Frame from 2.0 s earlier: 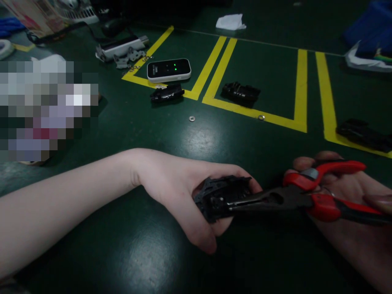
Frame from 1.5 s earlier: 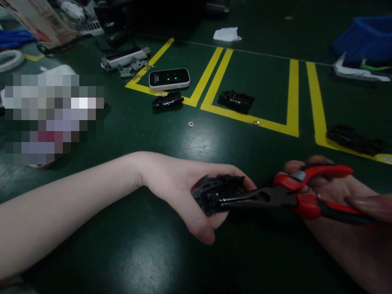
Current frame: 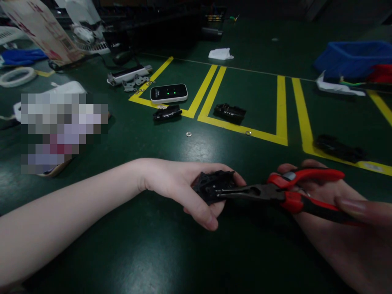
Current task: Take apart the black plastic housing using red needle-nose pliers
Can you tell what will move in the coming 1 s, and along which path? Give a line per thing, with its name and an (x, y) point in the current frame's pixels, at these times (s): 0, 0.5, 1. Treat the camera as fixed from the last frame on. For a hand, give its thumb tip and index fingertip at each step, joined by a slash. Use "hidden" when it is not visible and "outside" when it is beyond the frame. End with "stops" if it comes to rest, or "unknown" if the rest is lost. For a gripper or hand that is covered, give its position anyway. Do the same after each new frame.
right hand: (350, 198)/(343, 204) (339, 194)/(328, 193) (329, 189)/(306, 169)

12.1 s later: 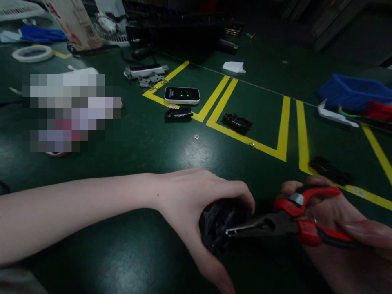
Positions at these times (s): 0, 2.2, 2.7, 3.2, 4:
red needle-nose pliers: (287, 223) hidden (295, 217) (292, 221) (293, 217)
left hand: (201, 279)/(248, 212) (194, 272)/(248, 213) (191, 269)/(247, 214) (204, 276)/(246, 215) (215, 272)/(246, 208)

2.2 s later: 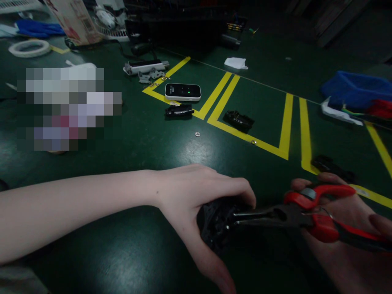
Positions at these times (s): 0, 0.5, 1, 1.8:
left hand: (195, 270)/(250, 211) (192, 267)/(249, 212) (205, 274)/(248, 214) (216, 270)/(248, 207)

